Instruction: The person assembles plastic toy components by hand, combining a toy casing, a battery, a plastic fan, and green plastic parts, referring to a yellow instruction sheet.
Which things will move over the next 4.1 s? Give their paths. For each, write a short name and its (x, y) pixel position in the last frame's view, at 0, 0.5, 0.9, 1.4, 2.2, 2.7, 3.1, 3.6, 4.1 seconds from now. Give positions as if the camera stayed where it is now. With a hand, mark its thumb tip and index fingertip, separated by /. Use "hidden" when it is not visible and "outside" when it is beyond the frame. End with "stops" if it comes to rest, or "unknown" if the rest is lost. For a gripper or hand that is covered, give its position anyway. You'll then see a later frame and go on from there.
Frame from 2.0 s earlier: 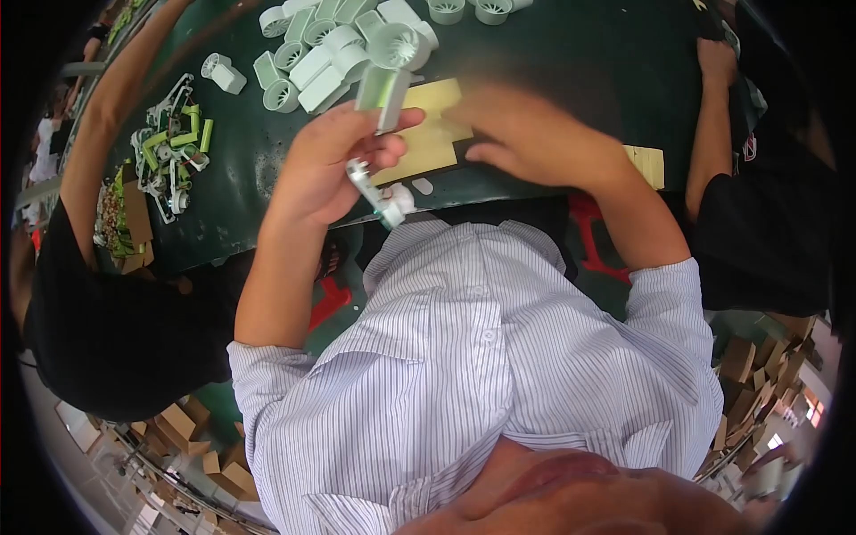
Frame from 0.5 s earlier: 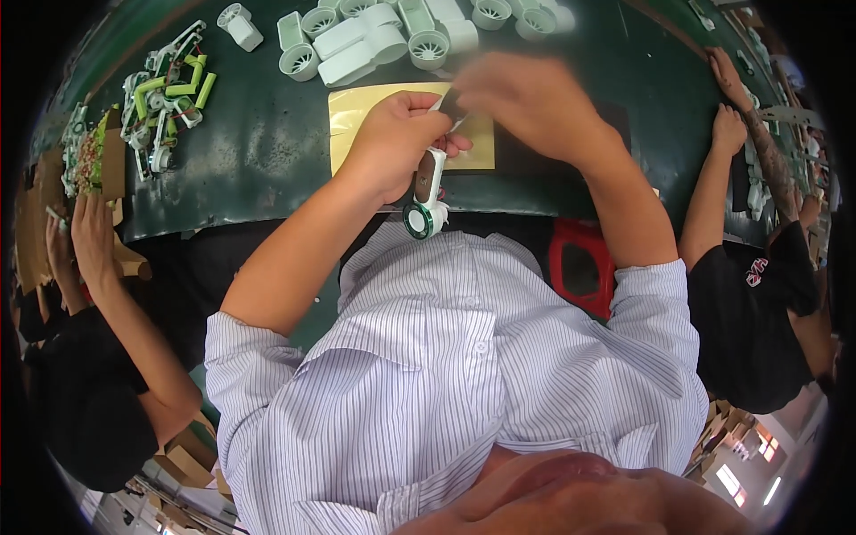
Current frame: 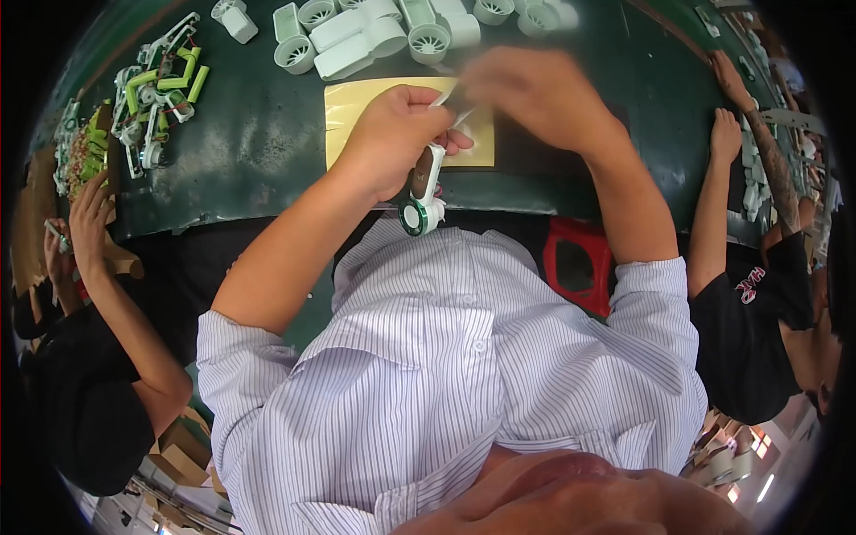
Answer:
mint fan casing shell: (451, 104) (451, 108) (453, 102) (464, 91) (467, 91) (431, 31) (478, 57) (429, 31) (423, 62)
fan front panel with wired battery: (424, 193) (419, 192) (424, 190) (431, 196) (431, 207) (474, 128) (521, 135) (555, 74) (537, 65)
left hand: (450, 113)/(443, 100) (455, 112)/(452, 105) (452, 108)/(454, 101) (453, 109)/(453, 101) (469, 113)/(467, 104) (460, 59)/(467, 29) (499, 122)/(539, 81) (450, 64)/(459, 26) (476, 100)/(469, 72)
right hand: (483, 86)/(473, 75) (478, 100)/(470, 96) (479, 92)/(483, 73) (479, 79)/(501, 5) (476, 82)/(463, 42) (519, 156)/(460, 213) (544, 143)/(504, 148) (535, 95)/(512, 70) (531, 98)/(526, 79)

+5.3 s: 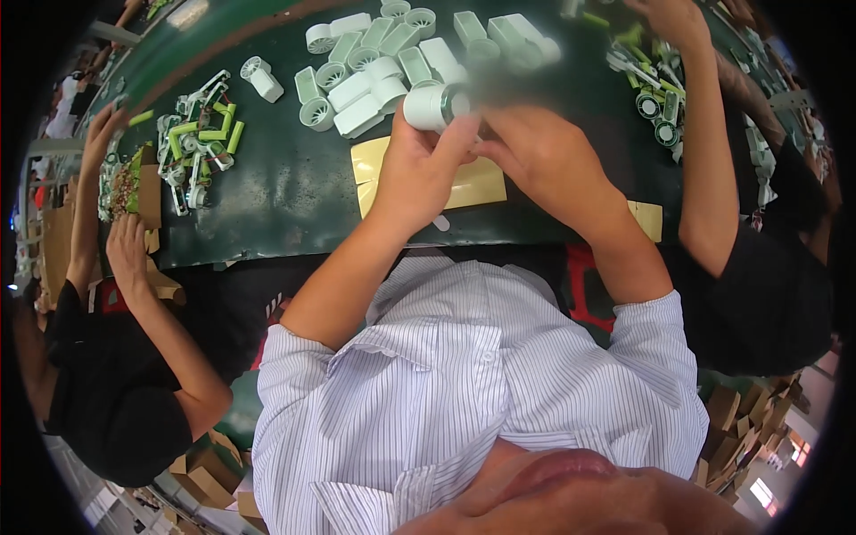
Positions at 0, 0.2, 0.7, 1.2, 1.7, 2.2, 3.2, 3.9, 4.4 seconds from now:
mint fan casing shell: (431, 110) (440, 113) (492, 140) (493, 127) (494, 102) (803, 397) outside outside outside
fan front panel with wired battery: (463, 110) (465, 125) (477, 165) (463, 144) (481, 122) hidden hidden hidden hidden
left hand: (475, 121)/(445, 94) (459, 130)/(454, 89) (480, 183)/(474, 114) (465, 163)/(467, 100) (471, 122)/(462, 48) (456, 126)/(470, 98) (473, 177)/(477, 148) (444, 135)/(453, 124) (462, 131)/(465, 125)
right hand: (487, 151)/(484, 121) (493, 149)/(483, 108) (512, 184)/(508, 126) (501, 162)/(503, 114) (505, 147)/(505, 95) unknown

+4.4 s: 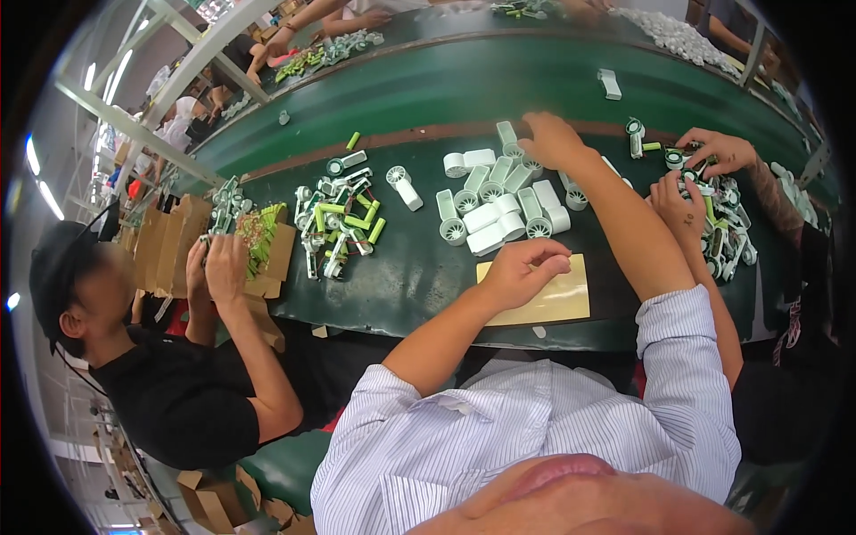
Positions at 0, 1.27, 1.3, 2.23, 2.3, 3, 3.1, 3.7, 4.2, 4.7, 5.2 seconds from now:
left hand: (563, 262)/(565, 256) (570, 261)/(570, 256) (574, 260)/(574, 256) (579, 277)/(578, 268) (579, 287)/(578, 275) (558, 328)/(567, 319) (558, 326)/(567, 315) (581, 307)/(581, 295) (578, 294)/(575, 280) (575, 307)/(576, 286) (575, 298)/(578, 280)
right hand: (524, 141)/(530, 121) (515, 137)/(522, 130) (520, 136)/(528, 130) (525, 163)/(523, 142) (523, 179)/(521, 156) (601, 274)/(594, 254) (601, 275)/(594, 254) (606, 283)/(603, 260) (516, 78)/(521, 66) (630, 65)/(637, 57) (629, 77)/(632, 75)

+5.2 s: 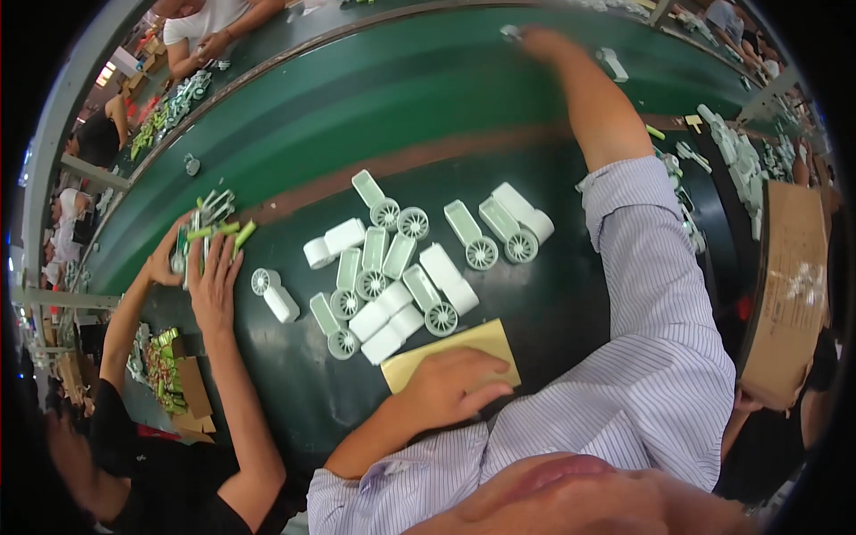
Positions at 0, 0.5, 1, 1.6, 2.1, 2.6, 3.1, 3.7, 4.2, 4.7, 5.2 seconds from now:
fan front panel with wired battery: (514, 33) (412, 229) (581, 400) (547, 390) (563, 360) (571, 331) (555, 108) (559, 100) (575, 253) (583, 288) (541, 334)
mint fan casing shell: hidden (443, 324) (443, 324) (443, 324) (443, 324) (425, 309) (533, 359) (534, 238) (449, 266) (440, 342) (509, 372)
fan front panel with wired battery: hidden hidden hidden hidden hidden hidden hidden hidden (519, 214) (540, 293) (540, 293)
left hand: (504, 389)/(502, 367) (377, 312)/(437, 299) (538, 431)/(547, 413) (528, 388)/(527, 364) (490, 335)/(453, 311) (441, 328)/(416, 310) (520, 379)/(510, 346) (533, 266)/(522, 235) (449, 296)/(434, 251) (436, 355)/(416, 304) (513, 383)/(504, 328)
right hand: (517, 44)/(520, 40) (424, 282)/(389, 236) (607, 442)/(559, 384) (547, 396)/(538, 376) (572, 364)/(560, 353) (583, 341)/(573, 327) (548, 76)/(550, 90) (531, 86)/(543, 88) (528, 244)/(533, 233) (576, 302)/(573, 285) (553, 378)/(570, 369)

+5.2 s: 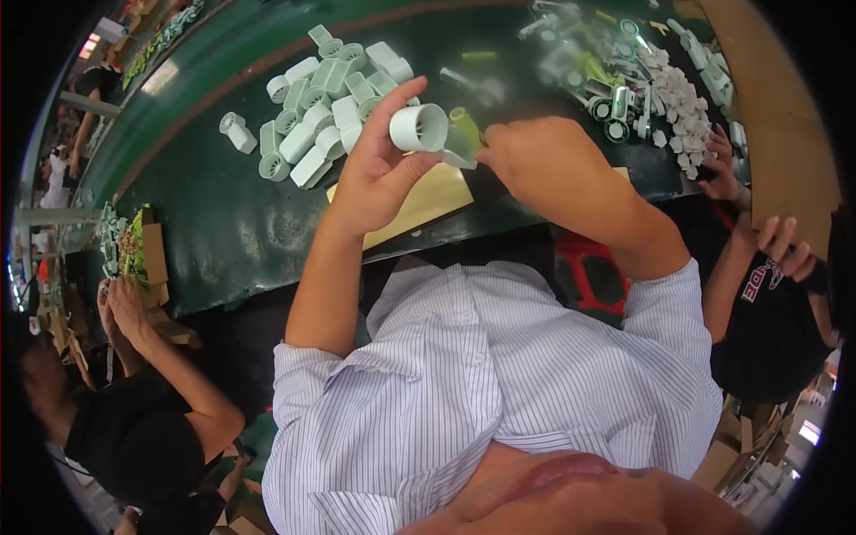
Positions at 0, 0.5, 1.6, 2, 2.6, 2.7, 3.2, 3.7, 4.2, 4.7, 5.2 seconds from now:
fan front panel with wired battery: (481, 140) (536, 189) (449, 188) (422, 175) (445, 215) (450, 215) (457, 222) (458, 233) (460, 233) (459, 233) (457, 226)
mint fan casing shell: (432, 135) (450, 119) (433, 110) (399, 95) (411, 129) (413, 131) (425, 137) (427, 158) (424, 163) (430, 165) (431, 163)
left hand: (439, 154)/(423, 88) (468, 149)/(441, 88) (434, 139)/(429, 132) (393, 130)/(399, 126) (416, 166)/(423, 166) (422, 166)/(425, 167) (426, 172)/(420, 169) (437, 173)/(430, 170) (435, 173)/(431, 171) (437, 173)/(437, 175) (432, 166)/(434, 173)
right hand: (486, 158)/(507, 153) (475, 158)/(491, 145) (430, 122)/(419, 74) (462, 76)/(452, 48) (469, 141)/(448, 134) (469, 141)/(452, 133) (488, 124)/(475, 121) (454, 152)/(442, 142) (452, 153)/(444, 144) (450, 153)/(444, 147) (463, 157)/(455, 156)

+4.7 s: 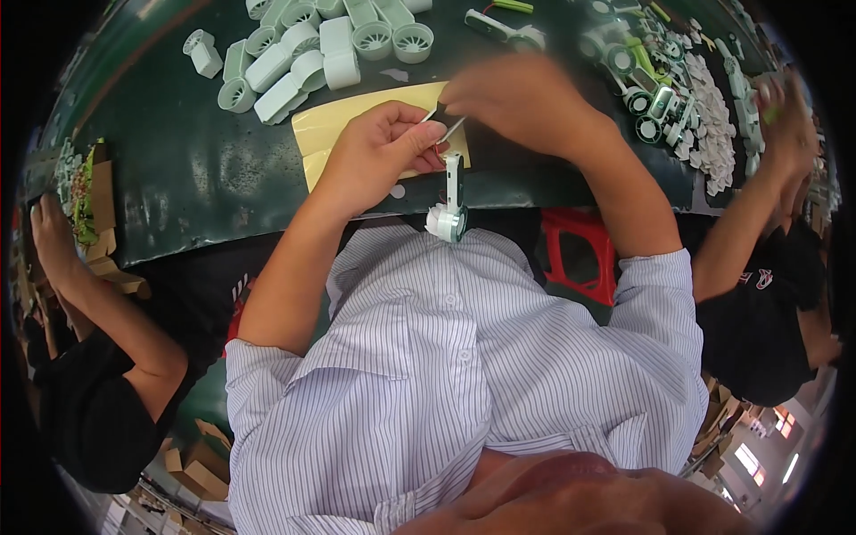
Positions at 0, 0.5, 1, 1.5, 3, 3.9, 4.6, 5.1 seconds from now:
fan front panel with wired battery: (451, 201) (449, 192) (450, 191) (454, 171) (490, 61) (423, 83) (404, 86) (395, 82)
mint fan casing shell: (444, 120) (443, 123) (444, 102) (446, 65) (369, 97) (384, 101) (364, 87) (391, 91)
left hand: (438, 125)/(435, 126) (433, 116)/(432, 123) (430, 117)/(427, 119) (428, 120)/(422, 92) (429, 130)/(419, 83) (442, 140)/(427, 99) (419, 97)/(394, 46) (348, 48)/(406, 46)
right hand: (460, 105)/(453, 96) (476, 113)/(466, 110) (449, 75)/(460, 39) (516, 161)/(466, 222) (478, 98)/(461, 73) (448, 127)/(443, 86) (430, 122)/(427, 80) (433, 115)/(439, 68)

